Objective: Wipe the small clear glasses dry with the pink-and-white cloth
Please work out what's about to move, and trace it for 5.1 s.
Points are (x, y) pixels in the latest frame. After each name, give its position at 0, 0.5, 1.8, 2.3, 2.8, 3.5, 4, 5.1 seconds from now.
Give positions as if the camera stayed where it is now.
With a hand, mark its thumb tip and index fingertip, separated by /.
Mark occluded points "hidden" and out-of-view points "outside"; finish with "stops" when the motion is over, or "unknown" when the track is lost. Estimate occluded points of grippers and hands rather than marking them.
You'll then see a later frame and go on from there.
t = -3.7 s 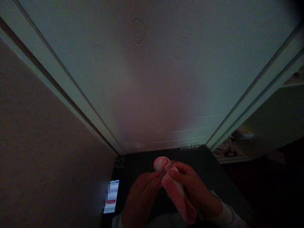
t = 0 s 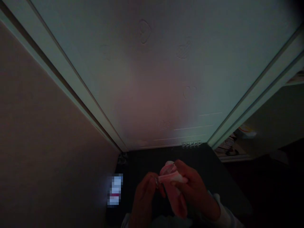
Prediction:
pink-and-white cloth: (174, 187) (173, 181) (172, 172) (171, 179) (178, 187) (184, 199) (175, 200) (165, 177)
small clear glass: (161, 180) (161, 174) (160, 170) (156, 177) (166, 179) (172, 190) (162, 198) (154, 174)
left hand: (153, 175)/(162, 188) (158, 176)/(157, 171) (157, 170)/(157, 163) (152, 169)/(159, 180) (165, 186)/(165, 180) (173, 201)/(169, 192) (159, 200)/(163, 194) (151, 170)/(157, 180)
right hand: (170, 177)/(172, 184) (173, 172)/(168, 175) (171, 169)/(170, 172) (168, 175)/(165, 180) (177, 179)/(174, 183) (182, 184)/(177, 185) (174, 192)/(176, 196) (165, 173)/(167, 179)

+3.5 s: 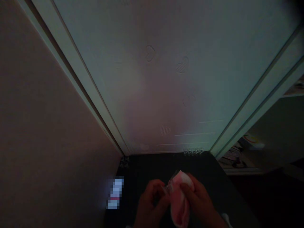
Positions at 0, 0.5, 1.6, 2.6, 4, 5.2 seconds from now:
pink-and-white cloth: (180, 196) (171, 197) (164, 177) (165, 172) (171, 192) (171, 185)
small clear glass: (169, 187) (160, 194) (154, 173) (157, 172) (160, 190) (161, 185)
left hand: (169, 195)/(166, 189) (156, 192)/(160, 191) (151, 168)/(156, 178) (153, 163)/(157, 178) (156, 180)/(162, 201) (155, 175)/(162, 198)
right hand: (178, 182)/(175, 185) (171, 190)/(173, 194) (164, 173)/(166, 180) (165, 167)/(168, 174) (172, 186)/(174, 195) (173, 181)/(176, 191)

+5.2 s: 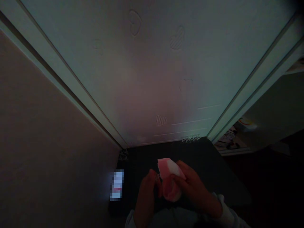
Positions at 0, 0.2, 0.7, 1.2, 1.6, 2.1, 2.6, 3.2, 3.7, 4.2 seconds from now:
pink-and-white cloth: (170, 177) (172, 177) (172, 172) (162, 169) (161, 166) (166, 162) (165, 163) (174, 172) (169, 170) (170, 181)
small clear glass: (160, 178) (160, 178) (161, 174) (151, 174) (150, 169) (156, 168) (161, 172) (166, 178) (153, 161) (162, 166)
left hand: (153, 169)/(161, 191) (153, 169)/(162, 190) (159, 172)/(161, 177) (151, 171)/(152, 175) (149, 167)/(150, 176) (157, 167)/(157, 169) (164, 175)/(165, 174) (171, 185)/(171, 180) (152, 167)/(155, 169) (161, 170)/(163, 172)
right hand: (171, 173)/(175, 183) (173, 173)/(176, 182) (172, 172)/(176, 178) (161, 170)/(167, 174) (161, 166)/(163, 173) (165, 161)/(166, 162) (166, 158)/(162, 162) (172, 155)/(168, 164) (166, 165)/(165, 164) (163, 170)/(161, 166)

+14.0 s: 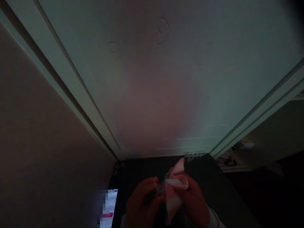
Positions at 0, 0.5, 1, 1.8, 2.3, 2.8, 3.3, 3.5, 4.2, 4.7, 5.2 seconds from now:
pink-and-white cloth: (175, 187) (178, 203) (202, 217) outside outside (184, 207) (192, 205) (190, 204) (178, 214) (166, 224) outside
small clear glass: (162, 186) (165, 201) outside outside (182, 224) (174, 217) (173, 209) (172, 210) (160, 215) outside outside
left hand: (159, 195)/(156, 186) (160, 204)/(158, 203) outside outside outside outside/(164, 218) (173, 226)/(165, 204) (172, 227)/(162, 205) (157, 227)/(150, 205) outside/(139, 227) outside
right hand: (172, 184)/(169, 183) (174, 211)/(171, 209) (199, 223)/outside outside (194, 227)/outside (180, 225)/(180, 212) (185, 220)/(188, 215) (183, 218)/(185, 214) (184, 212)/(168, 209) outside outside

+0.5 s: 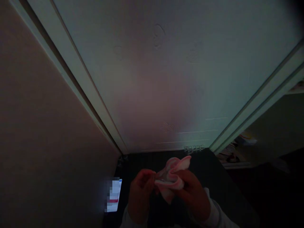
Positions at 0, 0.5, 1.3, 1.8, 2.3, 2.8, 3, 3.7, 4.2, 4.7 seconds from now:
pink-and-white cloth: (171, 177) (191, 185) (182, 192) (186, 194) (176, 178) (183, 176) (181, 175) (171, 182) (161, 189) (153, 193)
small clear glass: (161, 176) (176, 192) (167, 191) (173, 188) (168, 184) (167, 179) (166, 179) (156, 184) (146, 198) (139, 194)
left hand: (157, 177)/(155, 178) (183, 201)/(174, 198) (157, 204)/(163, 203) (165, 203)/(167, 196) (162, 197)/(159, 184) (166, 189)/(161, 176) (165, 190)/(159, 177) (154, 192)/(149, 178) (143, 205)/(140, 192) (135, 206)/(133, 195)
right hand: (168, 182)/(166, 182) (187, 189)/(186, 193) (180, 199)/(179, 204) (183, 191)/(178, 193) (172, 190)/(173, 182) (176, 185)/(179, 183) (174, 185)/(176, 182) (175, 179)/(163, 180) (157, 193)/(157, 195) (147, 193)/(148, 195)

